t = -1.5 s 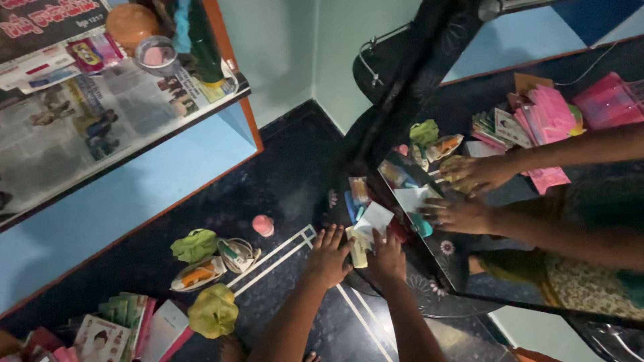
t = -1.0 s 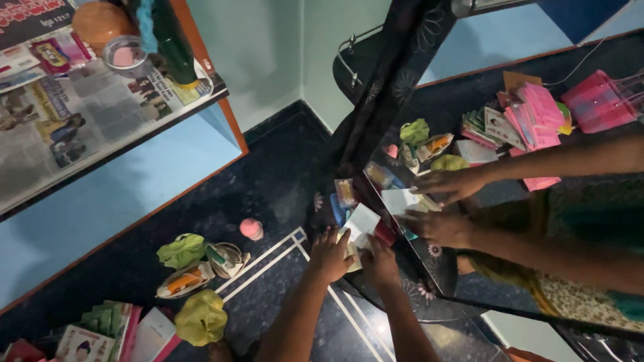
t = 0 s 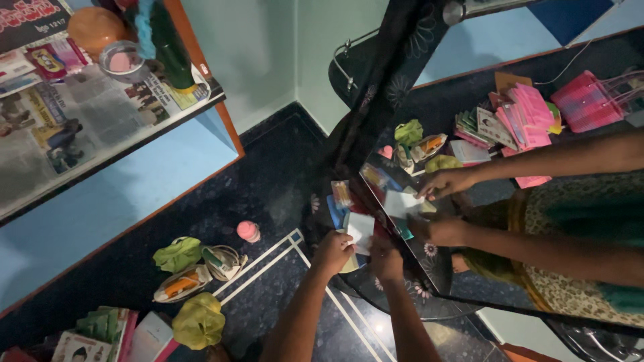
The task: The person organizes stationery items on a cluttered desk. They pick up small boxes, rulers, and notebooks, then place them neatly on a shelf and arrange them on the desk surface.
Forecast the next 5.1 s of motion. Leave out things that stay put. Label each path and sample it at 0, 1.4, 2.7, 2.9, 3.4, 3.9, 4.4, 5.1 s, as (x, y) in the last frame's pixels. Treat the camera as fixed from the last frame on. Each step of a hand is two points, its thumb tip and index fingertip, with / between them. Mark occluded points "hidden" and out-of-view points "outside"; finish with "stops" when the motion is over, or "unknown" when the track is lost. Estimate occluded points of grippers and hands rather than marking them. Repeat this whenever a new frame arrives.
small photograph with white back: (359, 231) (247, 223) (87, 112) (113, 115) (86, 123) (27, 140) (0, 144) outside
left hand: (355, 247)/(352, 239) (236, 223)/(239, 223) (70, 152)/(41, 120) (74, 163)/(47, 128) (68, 164)/(38, 131) (25, 172)/(10, 159) (3, 168)/outside (17, 181)/outside
right hand: (373, 247)/(373, 239) (258, 225)/(258, 217) (136, 121)/(133, 110) (144, 120)/(140, 109) (115, 126)/(119, 118) (66, 154)/(59, 127) (42, 167)/(34, 149) (20, 156)/(15, 150)

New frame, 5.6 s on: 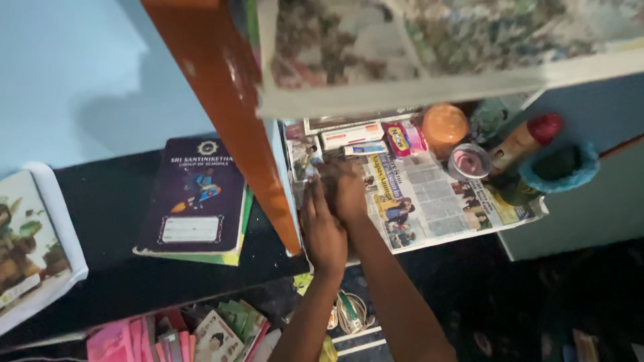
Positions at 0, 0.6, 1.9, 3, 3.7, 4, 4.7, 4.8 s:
flat cream square box: outside outside outside outside outside outside (500, 316) (487, 304)
left hand: (331, 220)/(314, 178) (329, 200)/(317, 173) outside outside outside (555, 357)/(544, 355) (467, 299)/(463, 297) (452, 289)/(450, 286)
right hand: (318, 181)/(316, 164) (330, 195)/(335, 170) outside outside outside outside (520, 330)/(511, 325) (508, 316)/(498, 312)

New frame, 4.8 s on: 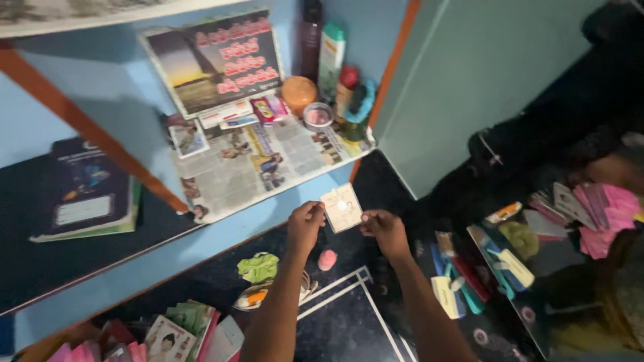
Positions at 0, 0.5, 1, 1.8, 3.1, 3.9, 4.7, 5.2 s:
flat cream square box: (342, 207) (257, 159) (214, 135) (206, 156) (201, 137) stops
left hand: (323, 206)/(324, 207) (240, 168)/(237, 161) (238, 174)/(208, 156) (234, 188)/(201, 161) (312, 201)/(307, 176) (431, 279)/(430, 255) (433, 288)/(426, 266) (431, 288)/(423, 267)
right hand: (367, 216)/(363, 217) (291, 170)/(290, 171) (245, 145)/(244, 143) (226, 153)/(228, 149) (326, 205)/(329, 180) (440, 275)/(448, 259) (440, 283)/(449, 266) (443, 277)/(451, 269)

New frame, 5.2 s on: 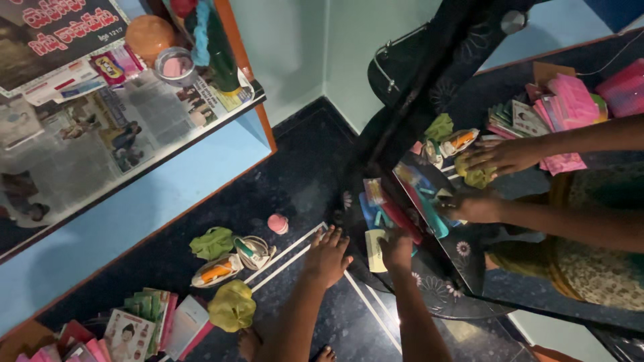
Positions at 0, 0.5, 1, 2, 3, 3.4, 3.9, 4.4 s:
small white oval eraser: hidden hidden (307, 215) (129, 146) (65, 116) (60, 117) (58, 114) (54, 112)
left hand: (352, 258)/(346, 236) (345, 252)/(339, 229) (291, 229)/(285, 203) (91, 151)/(73, 128) (105, 164)/(64, 134) (100, 159)/(58, 132) (102, 159)/(61, 132) (101, 159)/(63, 130)
right hand: (378, 240)/(386, 231) (383, 228)/(384, 224) (320, 219)/(318, 211) (148, 155)/(143, 139) (82, 129)/(80, 116) (76, 129)/(74, 116) (76, 127)/(75, 116) (86, 129)/(82, 115)

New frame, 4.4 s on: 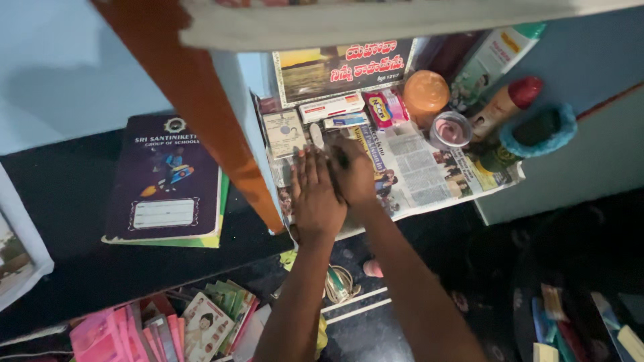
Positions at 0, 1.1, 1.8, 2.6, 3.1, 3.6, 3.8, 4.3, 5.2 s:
small blue sharpener: hidden hidden hidden hidden hidden (549, 314) (553, 316) (518, 320) (420, 224)
left hand: (335, 188)/(315, 151) (440, 278)/(429, 240) (522, 361)/(515, 326) (507, 355)/(496, 322) (502, 354)/(493, 321) (505, 354)/(497, 325) (516, 347)/(511, 318) (496, 318)/(497, 301) (382, 207)/(381, 189)
right hand: (332, 155)/(335, 142) (439, 279)/(448, 252) (525, 356)/(539, 330) (521, 335)/(527, 313) (523, 337)/(523, 315) (534, 335)/(532, 320) (532, 331)/(536, 321) (508, 322)/(511, 303) (417, 230)/(421, 213)

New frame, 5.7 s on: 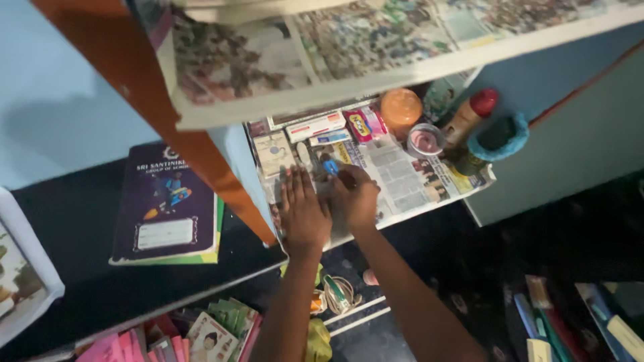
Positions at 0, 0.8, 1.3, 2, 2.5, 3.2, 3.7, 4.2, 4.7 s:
small blue sharpener: (330, 167) hidden hidden hidden (300, 148) stops
left hand: (322, 200)/(301, 172) (311, 206)/(300, 184) (310, 205)/(298, 182) (313, 205)/(298, 179) (321, 201)/(301, 170) (360, 221)/(347, 192) (381, 235)/(355, 204) (474, 298)/(467, 259) (529, 361)/(525, 324)
right hand: (335, 180)/(343, 170) (314, 168)/(310, 163) (306, 174)/(312, 170) (301, 166)/(314, 159) (323, 178)/(321, 161) (387, 240)/(398, 208) (482, 314)/(486, 287) (512, 345)/(512, 325) (526, 349)/(538, 325)

